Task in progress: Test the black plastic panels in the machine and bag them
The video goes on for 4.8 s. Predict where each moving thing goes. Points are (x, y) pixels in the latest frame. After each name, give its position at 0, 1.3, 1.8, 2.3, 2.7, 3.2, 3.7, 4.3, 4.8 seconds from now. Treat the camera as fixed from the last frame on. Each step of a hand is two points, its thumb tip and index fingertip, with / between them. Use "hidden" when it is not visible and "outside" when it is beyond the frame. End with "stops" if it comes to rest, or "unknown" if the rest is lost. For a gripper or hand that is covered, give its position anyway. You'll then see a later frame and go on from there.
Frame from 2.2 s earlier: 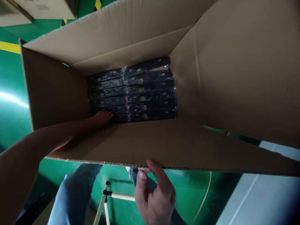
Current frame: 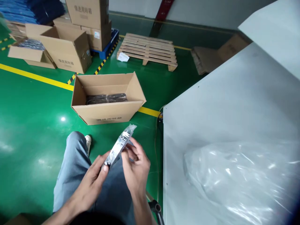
long black plastic panel: (117, 149) (91, 139) (99, 137) (87, 142) (89, 145) (88, 143) (104, 157) (104, 172) (98, 191)
clear plastic bag: (120, 146) (90, 137) (100, 134) (87, 139) (92, 143) (91, 142) (105, 158) (107, 174) (106, 185)
right hand: (123, 147)/(127, 137) (101, 179)/(102, 173) (106, 167)/(102, 172) (105, 166)/(110, 159) (108, 165)/(108, 170) (107, 171)/(106, 167) (113, 149)/(115, 143) (122, 144)/(127, 137) (136, 139)/(134, 143)

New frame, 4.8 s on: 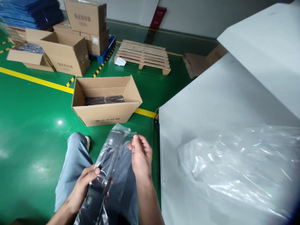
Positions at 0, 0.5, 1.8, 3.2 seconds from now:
long black plastic panel: (101, 181) (108, 172) (89, 159) (102, 147)
clear plastic bag: (109, 175) (113, 173) (101, 162) (105, 148)
left hand: (99, 166)/(105, 174) (111, 161)/(114, 154) (98, 150)/(94, 147) (98, 162)/(101, 150)
right hand: (134, 133)/(133, 138) (135, 136)/(131, 141) (119, 169)/(118, 164) (116, 141)/(106, 145)

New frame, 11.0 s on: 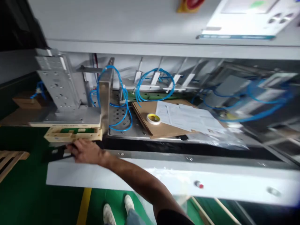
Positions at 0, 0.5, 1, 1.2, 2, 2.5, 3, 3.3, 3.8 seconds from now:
long black plastic panel: (63, 152) (144, 193) (166, 171) (167, 172) (163, 170) (159, 169) (159, 168) (164, 170) (167, 176)
right hand: (73, 156)/(68, 146) (132, 207)/(127, 192) (171, 194)/(166, 185) (173, 195)/(167, 186) (177, 187)/(170, 182) (181, 176)/(173, 167) (173, 169)/(169, 160) (159, 167)/(154, 160) (166, 183)/(158, 173)

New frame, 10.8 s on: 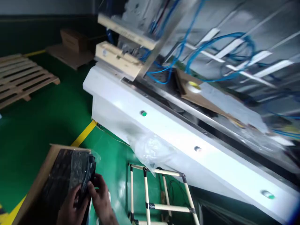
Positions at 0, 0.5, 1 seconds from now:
long black plastic panel: (86, 182) (202, 148) (273, 143)
clear plastic bag: (83, 175) (198, 147) (197, 86)
left hand: (86, 194)/(82, 186) (199, 164)/(204, 151) (188, 107)/(174, 108)
right hand: (88, 182)/(88, 176) (205, 150)/(183, 143) (299, 137)/(254, 130)

